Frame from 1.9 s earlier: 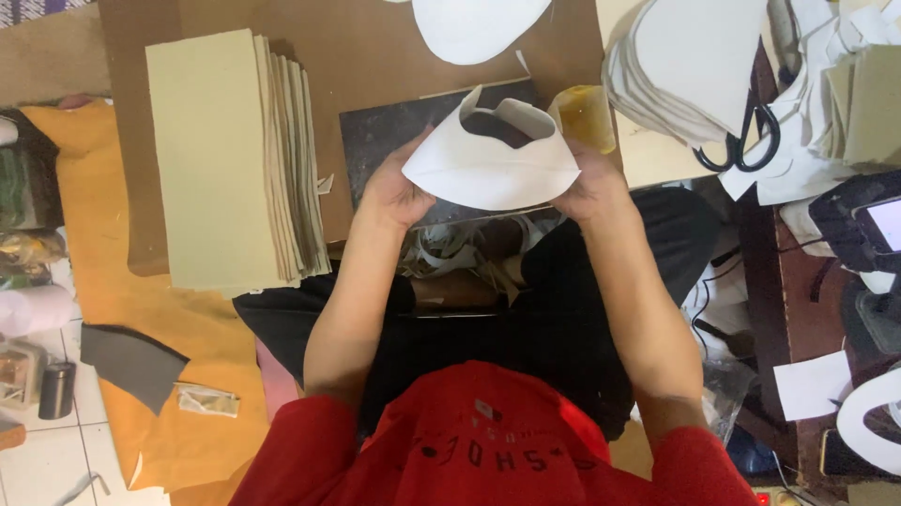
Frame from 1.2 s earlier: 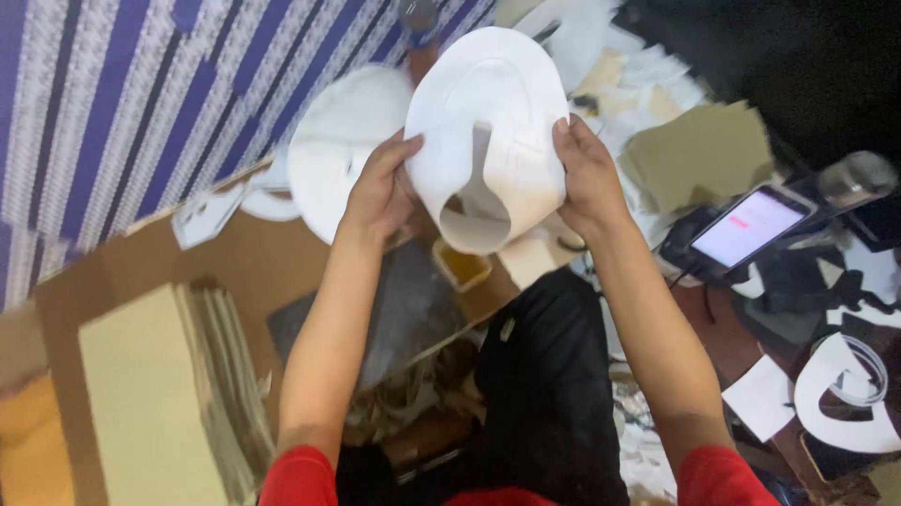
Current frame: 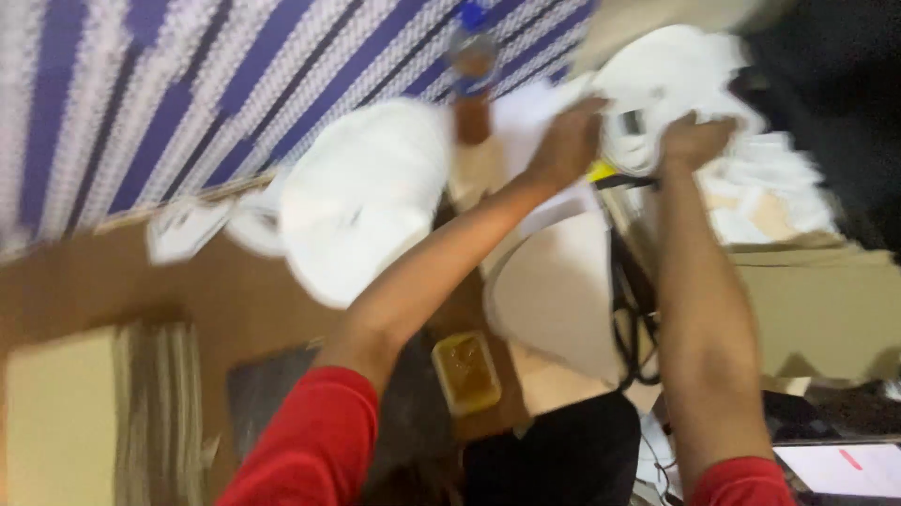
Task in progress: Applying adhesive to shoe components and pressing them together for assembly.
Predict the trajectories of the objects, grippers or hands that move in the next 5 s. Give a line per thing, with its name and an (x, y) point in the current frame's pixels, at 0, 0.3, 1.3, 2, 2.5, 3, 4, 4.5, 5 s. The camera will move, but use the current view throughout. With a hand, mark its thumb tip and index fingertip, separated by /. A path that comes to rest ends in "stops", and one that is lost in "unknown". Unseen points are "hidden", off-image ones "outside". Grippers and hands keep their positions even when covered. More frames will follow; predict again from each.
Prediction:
white shoe upper: (659, 93) (561, 179) stops
half-round white and tan toe stiffener: (556, 288) (556, 288) (508, 281) (287, 415) (289, 423) (292, 420) (292, 419) (295, 417) (295, 411)
left hand: (598, 126)/(609, 106) (358, 350)/(352, 327) (255, 429)/(258, 423) (252, 458)/(254, 433) (261, 454)/(220, 419) (262, 435)/(263, 412) (280, 438)/(268, 408) (284, 436)/(272, 407) (260, 396)/(248, 397)
right hand: (694, 110)/(727, 114) (632, 119)/(655, 105) (490, 336)/(498, 314) outside/(299, 484) (370, 419)/(412, 362) (351, 480)/(401, 442) (325, 378)/(292, 374) (325, 458)/(291, 449) (335, 483)/(294, 478)

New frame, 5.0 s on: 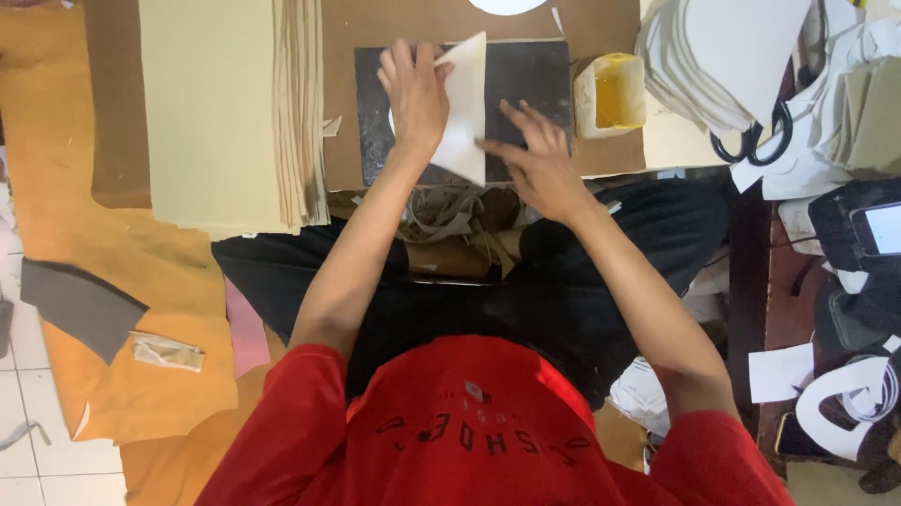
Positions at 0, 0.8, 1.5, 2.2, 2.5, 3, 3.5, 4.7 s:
half-round white and tan toe stiffener: (453, 108) (458, 87) (456, 82) (455, 84) (456, 83) (453, 77) (454, 68) (284, 124)
white shoe upper: (507, 6) (507, 6) (507, 6) (507, 6) (507, 6) (507, 6) outside hidden
left hand: (445, 63)/(439, 56) (450, 50)/(439, 19) (447, 45)/(439, 12) (442, 46)/(446, 15) (441, 44)/(442, 15) (462, 147)/(469, 106) (451, 133)/(466, 117) (217, 180)/(211, 168)
right hand: (512, 163)/(480, 143) (520, 184)/(486, 148) (504, 179)/(482, 145) (508, 116)/(480, 71) (515, 146)/(481, 107) (523, 182)/(498, 171) outside unknown

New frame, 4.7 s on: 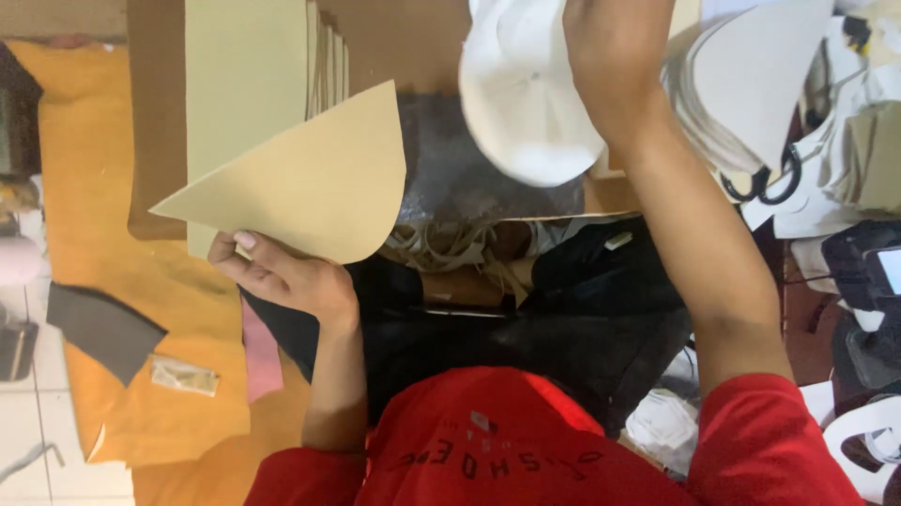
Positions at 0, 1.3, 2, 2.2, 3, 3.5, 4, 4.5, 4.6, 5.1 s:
half-round white and tan toe stiffener: (310, 180) (478, 223) (471, 205) (470, 203) (466, 202) (469, 198) (450, 195) (441, 195) (431, 196) (468, 196)
left hand: (247, 237)/(241, 223) (408, 230)/(425, 224) (421, 189)/(410, 205) (421, 187)/(411, 205) (421, 185)/(409, 203) (428, 201)/(399, 168) (497, 201)/(506, 163) (495, 204)/(498, 166) (493, 203)/(487, 164) (462, 202)/(435, 161)

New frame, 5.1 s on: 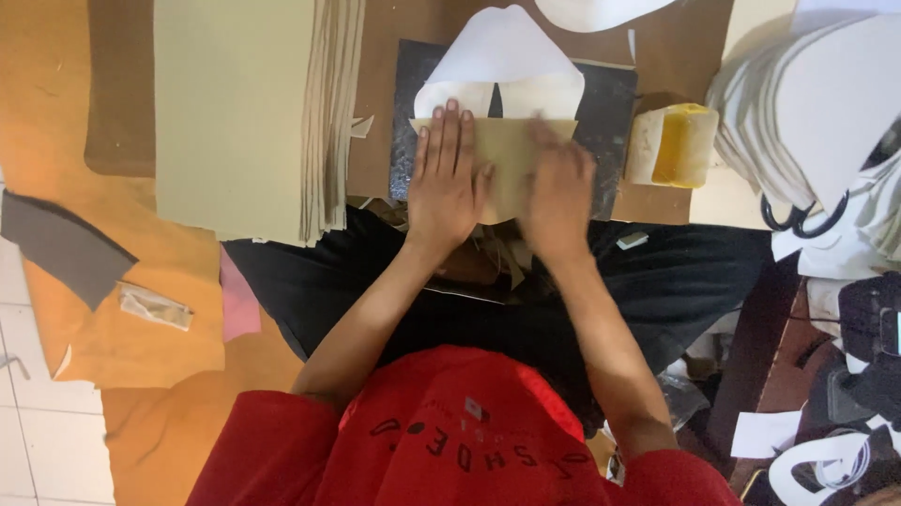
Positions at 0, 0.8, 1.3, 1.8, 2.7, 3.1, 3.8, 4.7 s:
white shoe upper: (500, 84) (506, 87) (502, 101) (509, 92) (522, 162) (499, 185) (518, 213) (537, 332)
left hand: (491, 166)/(468, 113) (485, 167)/(479, 115) (503, 181)/(503, 128) (478, 182)/(453, 117) (446, 144)/(487, 126) (443, 213)/(454, 167) (435, 187)/(458, 186) (620, 218)/(622, 159)
right hand: (527, 168)/(524, 130) (499, 187)/(553, 121) (513, 189)/(549, 127) (504, 199)/(547, 131) (573, 200)/(689, 171) (568, 209)/(584, 157) (558, 227)/(615, 156) (541, 274)/(582, 169)

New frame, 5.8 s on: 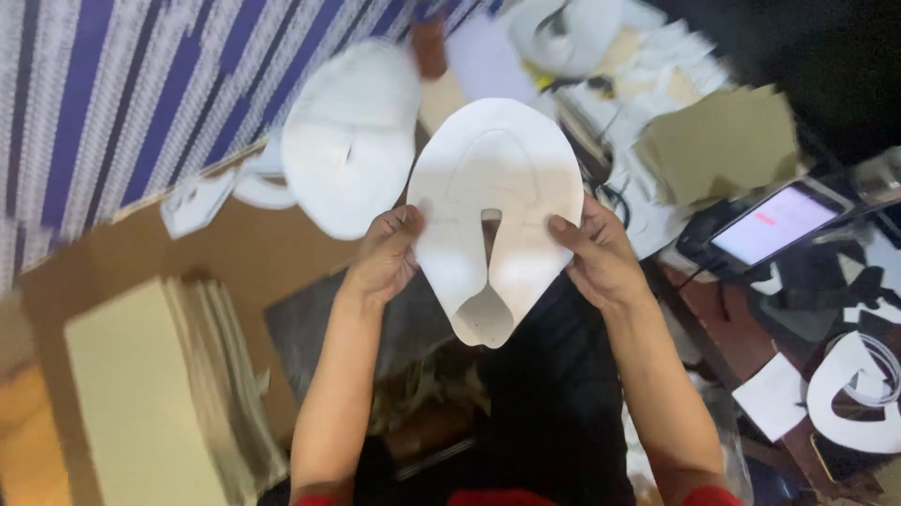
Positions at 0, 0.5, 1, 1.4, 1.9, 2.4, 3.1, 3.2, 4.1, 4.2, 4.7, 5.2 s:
white shoe upper: (494, 211) outside outside outside (565, 49) hidden hidden hidden hidden hidden hidden hidden
half-round white and tan toe stiffener: (545, 161) (545, 161) (545, 161) (545, 161) (545, 161) (543, 170) (421, 229) (379, 299) (383, 334) stops
left hand: (417, 211)/(428, 220) outside outside outside (351, 247)/(376, 265) (302, 347)/(359, 350) (263, 397)/(329, 343) (297, 387)/(322, 344) (340, 387)/(330, 365) (338, 388)/(331, 365) (336, 384)/(319, 359) (354, 374)/(332, 350)
right hand: (551, 218)/(547, 187) outside (625, 5)/(649, 4) outside (502, 195)/(498, 177) (526, 279)/(535, 235) (425, 355)/(413, 346) (373, 421)/(356, 401) (441, 340)/(470, 286) (442, 331)/(474, 282) (453, 357)/(477, 335) (452, 361)/(490, 348)

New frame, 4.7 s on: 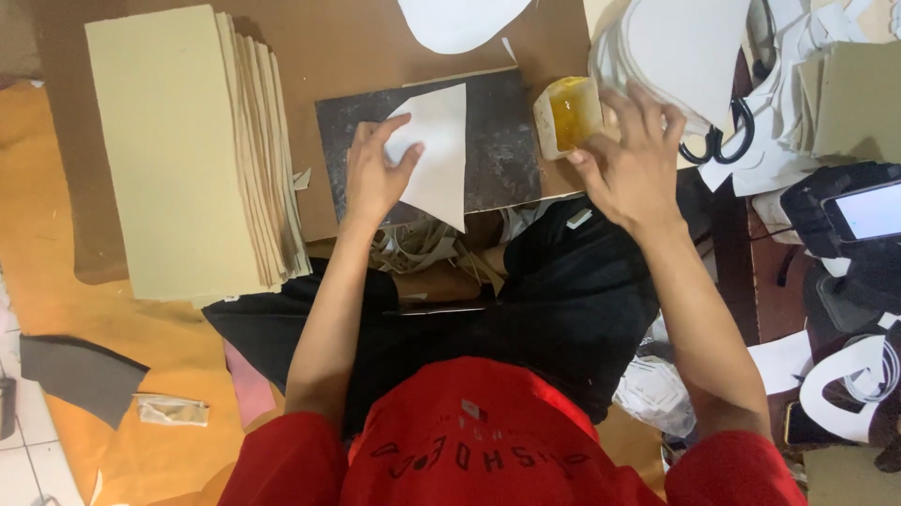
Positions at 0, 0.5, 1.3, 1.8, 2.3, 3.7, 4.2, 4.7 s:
half-round white and tan toe stiffener: (431, 152) (433, 150) (435, 150) (435, 145) (432, 146) (433, 126) stops
left hand: (416, 152)/(409, 119) (432, 152)/(418, 120) (436, 158)/(417, 117) (437, 160)/(416, 118) (435, 157)/(413, 119) (427, 126)/(410, 94) stops
right hand: (575, 145)/(588, 146) (566, 153)/(594, 165) (473, 105)/(455, 87) (478, 162)/(453, 141) (484, 225)/(449, 206) (484, 213)/(447, 190) (474, 167)/(446, 134) (481, 133)/(451, 90)

